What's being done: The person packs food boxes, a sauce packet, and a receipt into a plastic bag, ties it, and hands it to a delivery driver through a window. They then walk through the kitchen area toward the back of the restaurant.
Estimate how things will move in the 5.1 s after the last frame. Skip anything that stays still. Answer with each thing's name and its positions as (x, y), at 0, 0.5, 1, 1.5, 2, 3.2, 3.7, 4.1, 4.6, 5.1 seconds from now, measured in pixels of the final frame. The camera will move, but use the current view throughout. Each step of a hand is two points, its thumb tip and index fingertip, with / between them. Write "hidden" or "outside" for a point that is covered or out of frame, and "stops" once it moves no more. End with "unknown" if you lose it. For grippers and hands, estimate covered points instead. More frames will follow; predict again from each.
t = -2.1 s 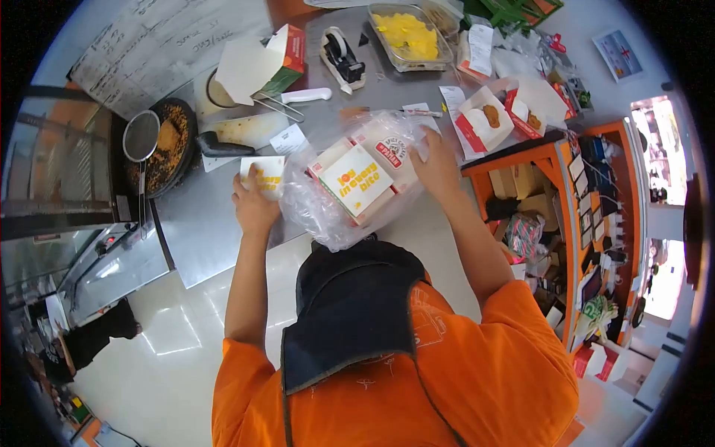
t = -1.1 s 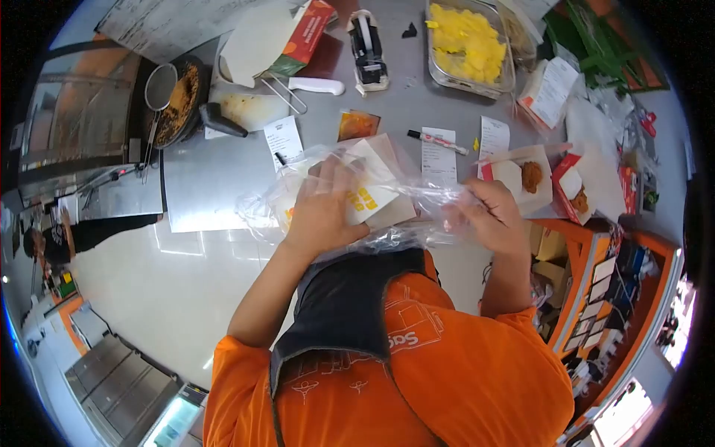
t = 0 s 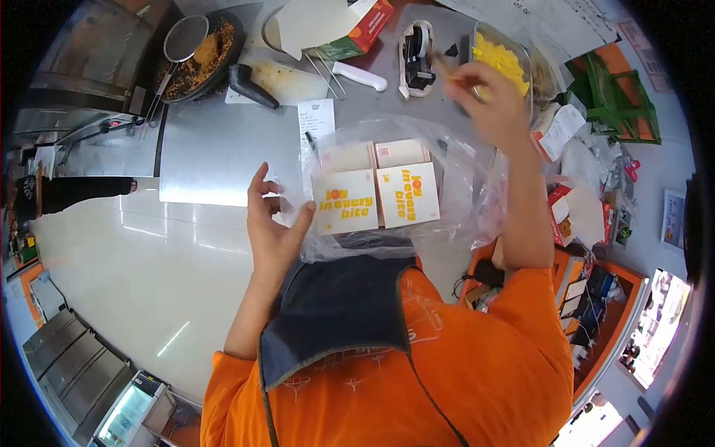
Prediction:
clear plastic bag: (397, 190) (380, 198) (366, 201) stops
orange-brown sauce packet: (445, 70) (370, 203) stops
white printed receipt: (317, 125) (317, 125) (317, 125) (319, 122) (238, 31) (184, 225) (186, 167) (170, 175) (234, 146) (274, 154)
thin black stick: (311, 142) (311, 142) (311, 142) (313, 147) (280, 105) stops
piece of clear tape: hidden hidden hidden hidden hidden hidden (408, 77) (408, 73) (312, 75) (271, 85)
left hand: (312, 209)/(267, 169) (300, 256)/(289, 197) (254, 164)/(255, 149) (310, 122)/(299, 122) (221, 40)/(213, 44) (139, 232)/(105, 200) (192, 175)/(115, 139) (174, 177)/(100, 136) (245, 157)/(168, 85) (288, 177)/(194, 76)
right hand: (450, 89)/(455, 79) (371, 190)/(362, 169) (466, 182)/(488, 155) (461, 187)/(497, 163) (516, 161)/(528, 153) (426, 55)/(423, 62) (409, 80)/(412, 86) (405, 77)/(413, 81) (331, 100)/(322, 92) (269, 99)/(283, 64)

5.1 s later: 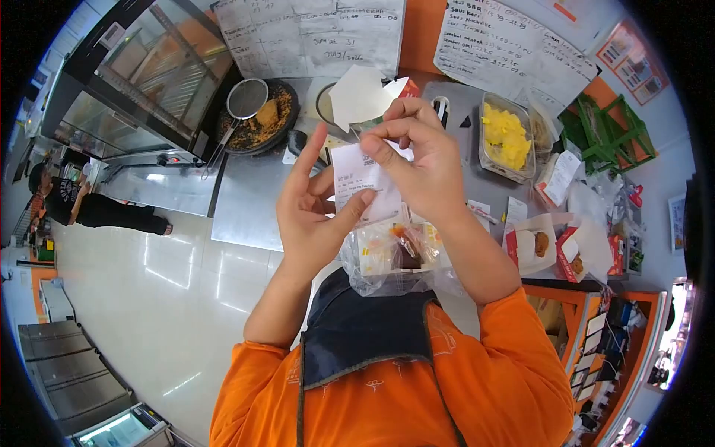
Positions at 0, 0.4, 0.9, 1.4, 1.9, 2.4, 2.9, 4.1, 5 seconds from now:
clear plastic bag: (397, 251) (397, 251) (383, 246) (392, 248) (393, 247) (400, 242) (401, 233) (404, 234) (415, 231)
white box with yellow lettering: (433, 244) (433, 244) (433, 244) (433, 244) (433, 244) (433, 244) (433, 244) (409, 224) (413, 222)
white printed receipt: (366, 181) (415, 151) (411, 247) (392, 265) (389, 264) (403, 256) (422, 253) (413, 241) (418, 242)
left hand: (371, 197)/(317, 128) (372, 202)/(297, 157) (350, 279)/(351, 237) (350, 275)/(341, 259) (359, 265)/(356, 251) (364, 264)/(357, 252) (396, 281)/(399, 237) (400, 267)/(420, 216) (405, 265)/(427, 223)
right hand: (366, 150)/(372, 132) (480, 120)/(471, 118) (412, 219)/(414, 209) (359, 255)/(362, 245) (361, 249)/(366, 230) (428, 264)/(421, 239) (441, 247)/(459, 238) (430, 228)/(436, 210) (426, 236)/(422, 242)

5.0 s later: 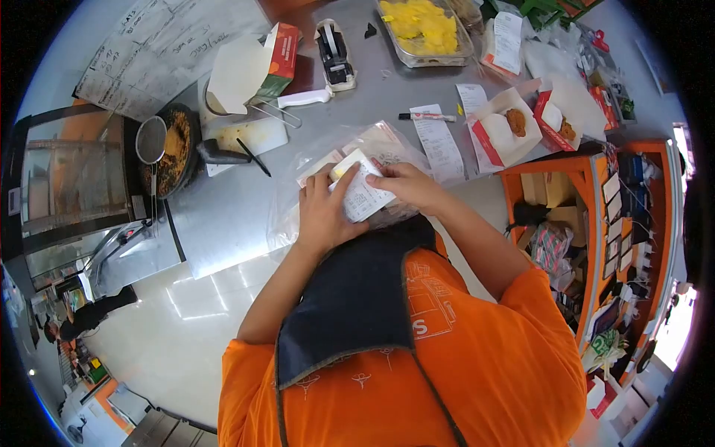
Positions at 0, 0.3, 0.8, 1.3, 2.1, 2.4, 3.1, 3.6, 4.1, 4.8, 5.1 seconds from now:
clear plastic bag: (352, 181) (354, 182) (353, 189) (347, 194) (347, 193) (348, 193) (346, 199) (318, 217) (284, 226) (363, 208) (373, 201)
white box with yellow lettering: hidden hidden (325, 206) (326, 211) (329, 210) (330, 210) (320, 211) (304, 221) hidden hidden hidden
white box with yellow lettering: (346, 171) (367, 164) (373, 166) (367, 159) (365, 155) (368, 155) (369, 156) (358, 162) hidden hidden hidden
red and cream food box: (320, 168) (318, 168) (318, 169) (312, 173) (310, 173) (309, 175) (302, 177) (296, 189) hidden hidden hidden
red and cream food box: (378, 145) (369, 139) (364, 141) (357, 141) hidden hidden (356, 141) hidden hidden hidden hidden
orange-brown sauce packet: hidden hidden (335, 169) (327, 170) (325, 170) (326, 172) (321, 173) (317, 182) hidden hidden hidden
white printed receipt: (362, 190) (374, 183) (352, 192) (349, 191) (350, 191) (352, 192) (355, 188) (340, 194) (359, 182) (379, 170) (381, 171)
left hand: (361, 221)/(359, 167) (377, 213)/(375, 156) (337, 226)/(296, 203) (343, 232)/(289, 202) (345, 234)/(291, 207) (347, 235)/(294, 208) (318, 291)/(294, 245) (209, 260)/(201, 262) (264, 148)/(206, 65) (355, 174)/(352, 172) (364, 170)/(360, 170)
right hand: (368, 179)/(372, 184) (387, 171)/(395, 164) (393, 174)/(405, 172) (386, 173)/(393, 167) (388, 168)/(394, 156) (388, 169)/(392, 155) (420, 202)/(423, 176) (492, 92)/(482, 65) (282, 210)/(275, 124) (279, 301)/(277, 296) (281, 295)/(267, 283)

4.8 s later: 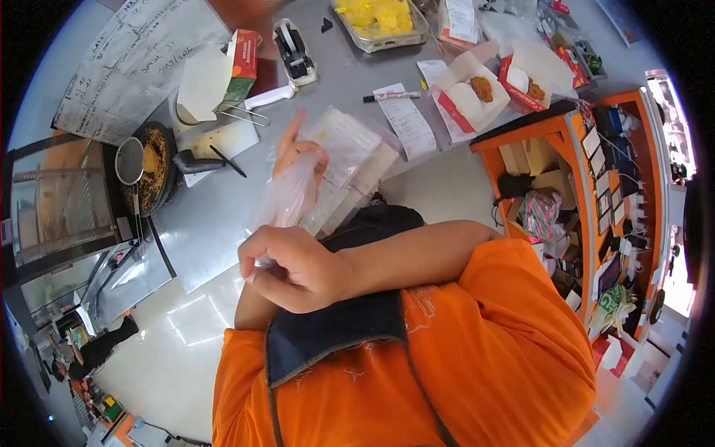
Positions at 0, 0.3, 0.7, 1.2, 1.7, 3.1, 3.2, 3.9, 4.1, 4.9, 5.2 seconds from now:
clear plastic bag: (330, 179) (339, 170) (318, 169) (311, 168) (325, 160) (313, 167) (307, 167) (297, 176) (297, 177) (296, 172) (303, 168)
white printed receipt: (344, 145) (346, 146) (333, 155) (328, 150) hidden (329, 158) (322, 165) (307, 175) (308, 174) (300, 178) (299, 180)
left hand: (322, 154)/(319, 152) (329, 146)/(326, 149) (328, 126)/(342, 124) (321, 148)/(327, 152) (323, 158)/(325, 142) (293, 133)/(315, 134) (290, 133)/(305, 131) (271, 133)/(275, 133) (270, 135)/(274, 133) (264, 136)/(276, 134) (262, 134)/(274, 137)
right hand: (253, 278)/(248, 270) (255, 273)/(236, 257) (267, 286)/(232, 253) (286, 300)/(247, 272) (372, 155)/(361, 113) (366, 180)/(362, 116) (366, 185)/(360, 125) (355, 184)/(341, 163) (353, 184)/(337, 165) (343, 165)/(330, 167) (342, 162)/(331, 167)

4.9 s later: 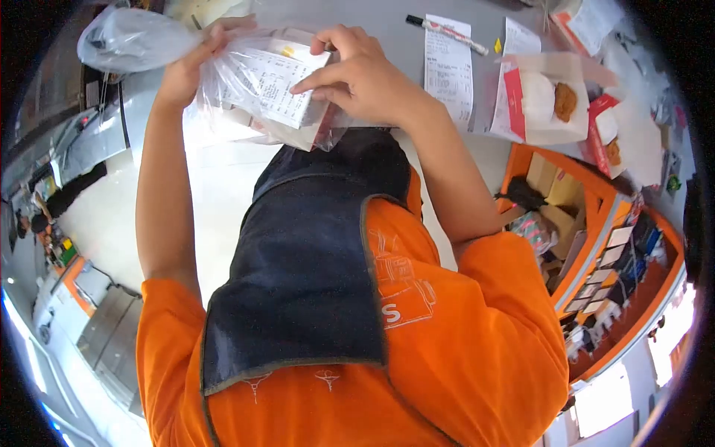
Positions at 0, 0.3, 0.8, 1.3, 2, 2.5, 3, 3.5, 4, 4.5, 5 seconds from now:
clear plastic bag: (251, 84) (264, 79) (265, 78) (275, 75) (257, 82) (222, 89) (214, 94) (207, 91) (220, 89) (243, 88) (146, 18)
white printed receipt: (268, 86) (273, 86) (276, 86) (280, 84) (273, 90) (240, 88) (230, 91) (220, 94) (241, 87) (263, 97) hidden
left hand: (223, 26)/(252, 23) (225, 22)/(250, 25) (226, 23)/(252, 26) (232, 18)/(255, 25) (223, 31)/(237, 65) (206, 30)/(220, 61) (181, 61)/(210, 78) (163, 80)/(183, 83) (204, 89)/(208, 86) (254, 64)/(241, 66) unknown
right hand: (322, 94)/(300, 91) (324, 88)/(302, 90) (337, 72)/(303, 87) (333, 70)/(304, 84) (334, 76)/(301, 84) (324, 117)/(291, 104) (274, 139)/(273, 117) (265, 140)/(281, 126) (280, 129)/(290, 122) (363, 111)/(372, 100) (226, 100)/(249, 27)

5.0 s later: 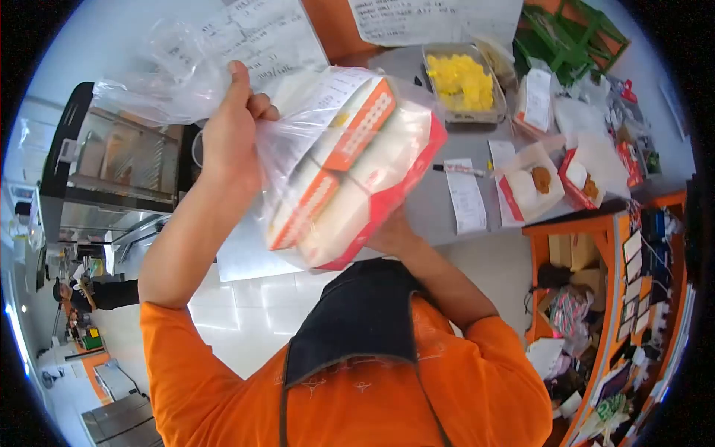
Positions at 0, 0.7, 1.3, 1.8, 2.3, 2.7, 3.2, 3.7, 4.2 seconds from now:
clear plastic bag: (335, 162) (296, 239) (338, 219) (331, 236) (340, 225) (342, 222) (344, 210) (334, 214) (335, 214)
white printed receipt: (330, 95) (279, 272) (340, 221) (331, 227) (343, 213) (343, 214) (352, 200) (346, 209) (349, 200)
thin white zip tie: hidden hidden hidden hidden hidden (504, 113) (369, 146) (348, 162) (360, 147)
left hand: (240, 63)/(247, 99) (268, 186)/(258, 180) (297, 218)/(297, 206) (286, 221)/(286, 216) (317, 221)/(316, 215) (318, 215)/(318, 212) (329, 201)/(330, 197) stops
right hand: (346, 226)/(360, 181) (320, 231)/(314, 201) (376, 204)/(385, 183) (443, 142)/(441, 131) (510, 109)/(512, 115) (512, 119)/(516, 122) (372, 151)/(371, 150) (344, 166)/(345, 168) (373, 131)/(371, 137)

